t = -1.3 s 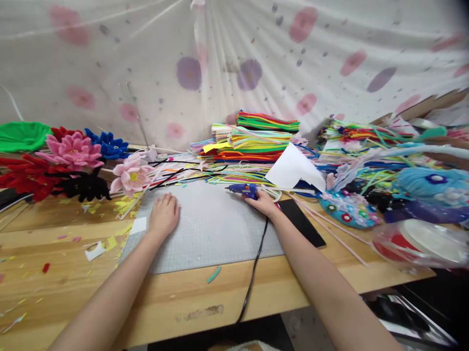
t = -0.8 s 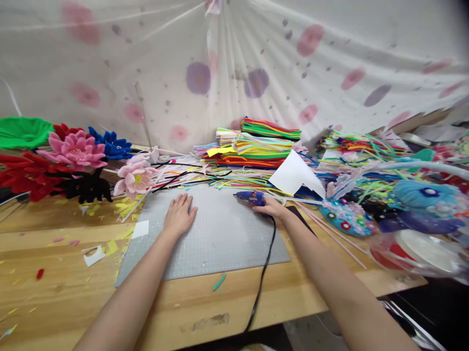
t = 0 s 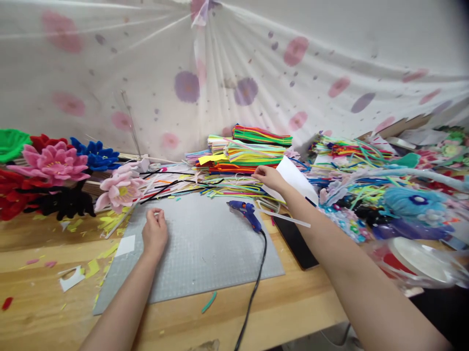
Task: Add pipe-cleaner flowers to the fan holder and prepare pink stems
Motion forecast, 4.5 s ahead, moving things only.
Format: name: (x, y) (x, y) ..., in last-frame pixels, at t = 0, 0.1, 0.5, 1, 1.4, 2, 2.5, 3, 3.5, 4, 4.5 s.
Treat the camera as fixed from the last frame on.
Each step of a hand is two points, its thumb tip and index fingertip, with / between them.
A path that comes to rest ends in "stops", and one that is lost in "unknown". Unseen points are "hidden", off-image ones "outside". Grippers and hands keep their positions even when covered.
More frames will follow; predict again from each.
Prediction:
teal pipe-cleaner lotus leaf: hidden hidden hidden hidden (305, 171) (317, 178) (292, 170) (252, 158) (174, 218) (158, 215) (148, 163)
left hand: (162, 212)/(163, 212) (167, 212)/(166, 211) (176, 210)/(179, 205) (182, 193)/(184, 190) (191, 198)/(191, 194) (192, 211)/(195, 204) (187, 219)/(191, 211) (202, 208)/(202, 204) (173, 209)/(173, 200) (156, 209)/(151, 201) (107, 200)/(107, 188)
right hand: (253, 176)/(255, 177) (250, 174)/(252, 177) (246, 171)/(248, 175) (248, 166)/(247, 166) (238, 188)/(237, 188) (289, 188)/(300, 182) unknown

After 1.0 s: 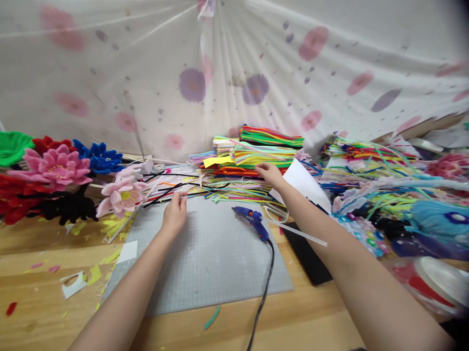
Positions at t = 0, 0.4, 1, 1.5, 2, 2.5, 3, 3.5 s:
teal pipe-cleaner lotus leaf: hidden (320, 179) (332, 185) (305, 178) (263, 167) (176, 236) (158, 236) (148, 174)
left hand: (185, 198)/(187, 194) (195, 203)/(195, 199) (196, 217)/(199, 209) (191, 226)/(195, 217) (206, 218)/(206, 212) (175, 220)/(176, 211) (157, 222)/(152, 211) (104, 215)/(105, 199)
right hand: (255, 169)/(254, 169) (245, 193)/(244, 193) (299, 194)/(311, 187) unknown

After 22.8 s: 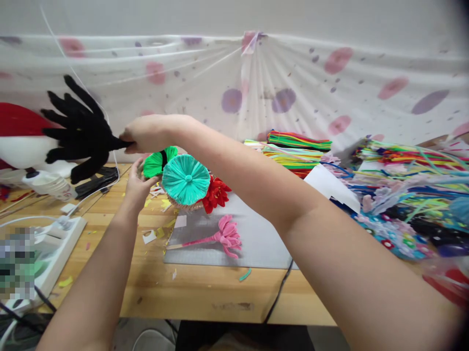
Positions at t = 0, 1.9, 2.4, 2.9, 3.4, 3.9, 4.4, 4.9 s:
teal pipe-cleaner lotus leaf: (186, 179) (186, 179) (176, 190) (174, 196) (178, 193) (175, 196) (179, 183) (179, 183)
wooden fan holder with flowers: (202, 193) hidden hidden (189, 189) stops
green pipe-cleaner lotus leaf: (158, 163) (151, 168) (151, 168) (151, 168) (151, 168) (151, 168) (151, 168) (122, 182)
black pipe-cleaner flower: hidden (125, 201) (133, 220) (108, 204) (74, 184) (110, 180) (138, 179) (156, 153)

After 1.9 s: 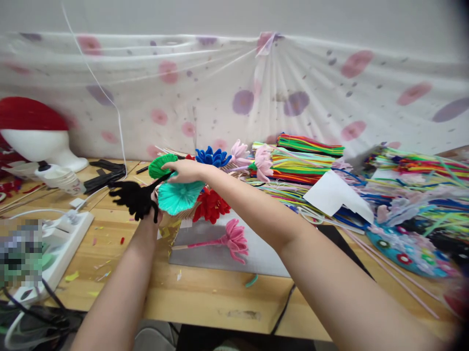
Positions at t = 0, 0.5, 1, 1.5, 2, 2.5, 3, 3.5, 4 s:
teal pipe-cleaner lotus leaf: (180, 193) (186, 190) (183, 195) (188, 192) (186, 196) (192, 184) stops
green pipe-cleaner lotus leaf: (162, 166) (162, 166) (162, 166) (162, 166) (162, 166) (162, 166) (133, 179) (141, 169) (146, 168)
black pipe-cleaner flower: (135, 198) (142, 218) (118, 201) (88, 179) (122, 177) (148, 177) (166, 151) (153, 125) (154, 113)
right hand: (172, 183)/(163, 172) (189, 180)/(174, 169) (183, 185)/(167, 177) (188, 182)/(172, 179) (179, 182)/(159, 170) (165, 188)/(166, 186) (176, 167)/(177, 167) (179, 147)/(169, 138) (176, 133)/(168, 134)

